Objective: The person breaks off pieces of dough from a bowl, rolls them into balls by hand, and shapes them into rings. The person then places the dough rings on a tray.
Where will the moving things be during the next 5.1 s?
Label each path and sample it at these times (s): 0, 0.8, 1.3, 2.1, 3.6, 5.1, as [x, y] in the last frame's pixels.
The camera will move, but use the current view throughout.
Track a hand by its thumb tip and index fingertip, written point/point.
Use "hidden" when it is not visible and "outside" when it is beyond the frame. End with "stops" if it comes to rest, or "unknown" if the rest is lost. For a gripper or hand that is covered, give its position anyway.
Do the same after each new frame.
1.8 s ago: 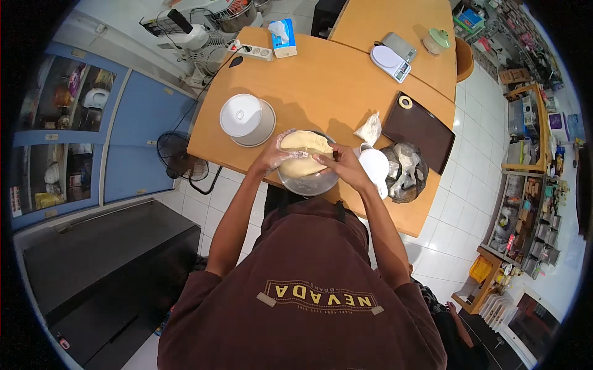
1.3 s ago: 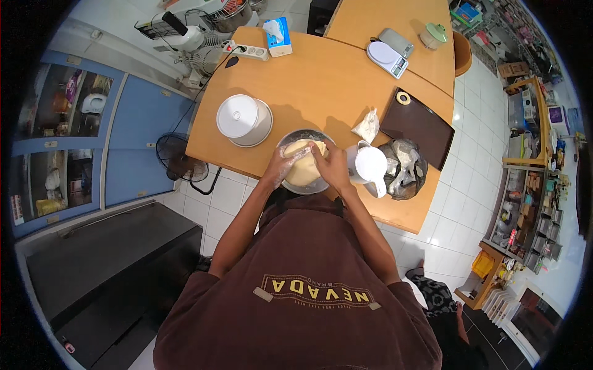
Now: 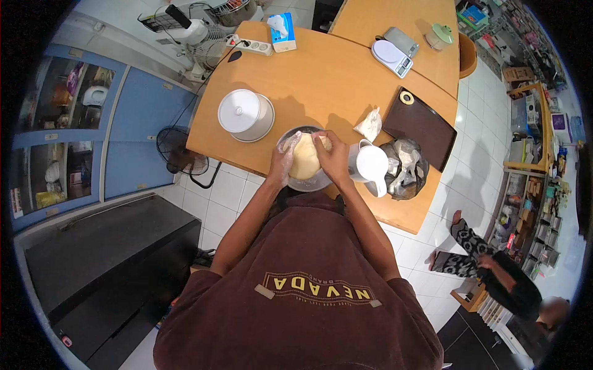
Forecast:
large lump of pale dough: [304, 157] [304, 156] [303, 164] [303, 171] [304, 165] [304, 165]
left hand: [298, 134]/[303, 136] [287, 141]/[290, 139] [283, 139]/[297, 138] [302, 154]/[302, 152] [305, 149]/[304, 144] [307, 140]/[310, 138]
right hand: [314, 134]/[316, 132] [323, 123]/[327, 128] [319, 129]/[321, 131] [323, 126]/[326, 130] [327, 130]/[316, 128] [315, 150]/[319, 139]

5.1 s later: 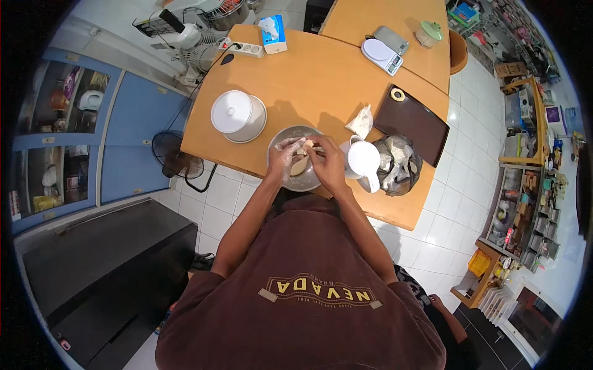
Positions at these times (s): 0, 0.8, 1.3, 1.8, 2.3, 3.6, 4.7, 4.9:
small ball of pale dough: [307, 145] [301, 135] [290, 136] [291, 135] [307, 137] hidden hidden hidden
left hand: [298, 138]/[301, 136] [291, 134]/[295, 127] [281, 133]/[285, 131] [279, 127]/[288, 128] [298, 131]/[307, 130] [228, 118]/[273, 77] [200, 125]/[245, 71] [218, 145]/[253, 73]
right hand: [305, 147]/[310, 136] [299, 138]/[301, 129] [286, 142]/[289, 125] [294, 140]/[294, 126] [308, 142]/[313, 135] [281, 122]/[291, 74] [244, 149]/[254, 81] [267, 132]/[276, 64]

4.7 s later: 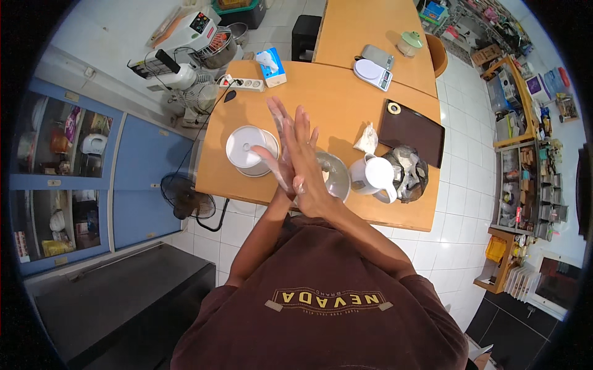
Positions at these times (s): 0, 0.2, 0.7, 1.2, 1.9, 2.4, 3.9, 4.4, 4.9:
small ball of pale dough: hidden hidden hidden hidden [299, 171] [297, 171] [303, 184] [334, 172] [351, 166]
left hand: [244, 158]/[272, 105] [271, 175]/[286, 107] [262, 184]/[275, 99] [260, 188]/[281, 103] [234, 172]/[269, 90] [233, 177]/[269, 90] [261, 186]/[283, 108] [274, 190]/[304, 96] [280, 164]/[299, 76]
right hand: [298, 175]/[291, 114] [321, 158]/[310, 97] [324, 167]/[306, 96] [347, 157]/[316, 92] [330, 180]/[314, 95] [323, 173]/[306, 99] [336, 168]/[321, 100] [365, 168]/[345, 97] [376, 177]/[349, 108]

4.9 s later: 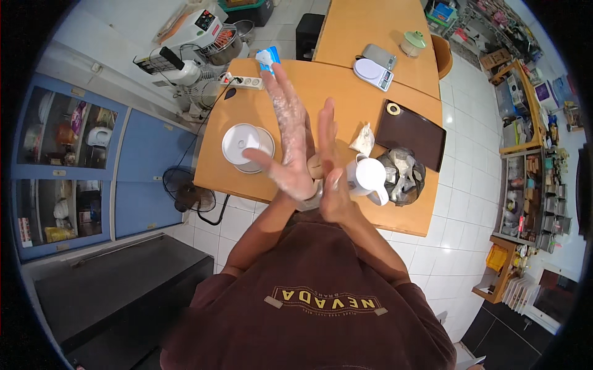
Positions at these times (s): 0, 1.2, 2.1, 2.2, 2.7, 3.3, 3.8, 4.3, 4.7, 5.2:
small ball of pale dough: [316, 166] [337, 181] [352, 176] [338, 173] hidden hidden [344, 172] [329, 178] [334, 177] [343, 170]
left hand: [239, 164]/[272, 77] [242, 181]/[283, 93] [297, 207]/[315, 90] [289, 177]/[306, 85] [294, 155]/[311, 94] [270, 151]/[289, 80] [300, 196]/[313, 96] [305, 181]/[302, 89] [310, 199]/[309, 97] [295, 184]/[314, 95]
right hand: [338, 179]/[320, 107] [378, 199]/[347, 111] [391, 186]/[370, 96] [370, 185]/[352, 103] [345, 158]/[337, 99] [335, 169]/[328, 113] [351, 157]/[343, 102] [359, 181]/[342, 114] [369, 175]/[349, 106] [354, 161]/[344, 105]

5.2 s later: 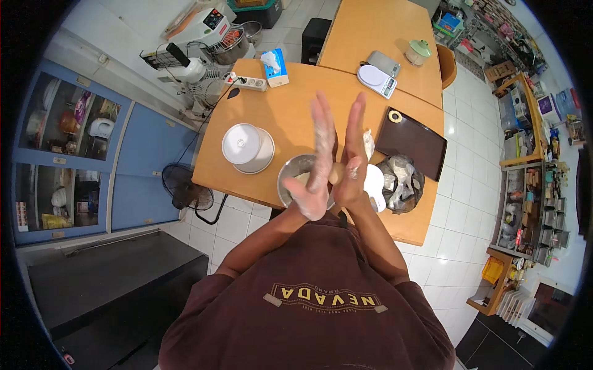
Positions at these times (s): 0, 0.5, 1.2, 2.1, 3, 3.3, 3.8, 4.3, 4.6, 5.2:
small ball of pale dough: [336, 173] [322, 175] [319, 177] hidden hidden hidden hidden hidden [322, 180] [332, 180]
left hand: [287, 184]/[310, 96] [283, 177]/[306, 97] [277, 164]/[296, 93] [305, 157]/[319, 130] [288, 152]/[300, 123] [295, 150]/[307, 124] [305, 157]/[314, 128] [295, 143]/[306, 111] [293, 160]/[314, 116] [298, 179]/[312, 109]
right hand: [348, 164]/[341, 108] [349, 181]/[332, 112] [330, 177]/[322, 122] [309, 160]/[305, 119] [304, 168]/[301, 132] [308, 166]/[309, 130] [316, 167]/[319, 125] [322, 175]/[318, 129] [326, 165]/[327, 123] [331, 178]/[322, 119]

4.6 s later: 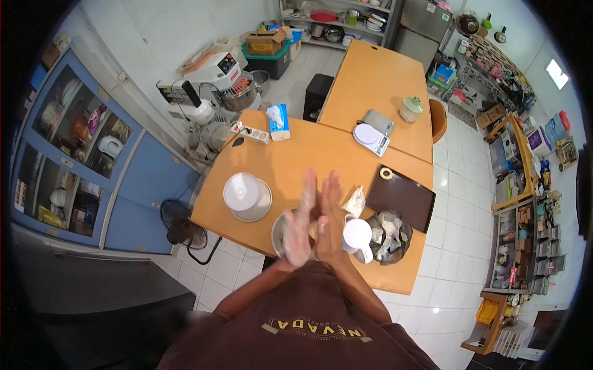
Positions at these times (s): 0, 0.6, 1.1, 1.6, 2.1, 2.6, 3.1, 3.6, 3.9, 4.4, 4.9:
small ball of pale dough: [314, 229] [323, 230] [316, 231] [312, 236] [327, 237] [315, 232] [314, 238] [322, 239] [316, 236] [325, 237] [314, 230]
left hand: [291, 211]/[312, 173] [294, 226]/[311, 168] [279, 224]/[303, 159] [286, 237]/[305, 162] [289, 245]/[314, 171] [272, 238]/[303, 165] [280, 239]/[309, 166] [281, 243]/[315, 175] [294, 230]/[310, 173] [291, 234]/[317, 177] [283, 212]/[301, 165]
right hand: [319, 217]/[323, 181] [322, 228]/[318, 177] [325, 228]/[324, 177] [330, 240]/[330, 177] [352, 224]/[349, 167] [337, 240]/[338, 178] [349, 250]/[344, 176] [359, 239]/[349, 168] [345, 237]/[342, 173] [346, 232]/[335, 171] [318, 227]/[320, 181]

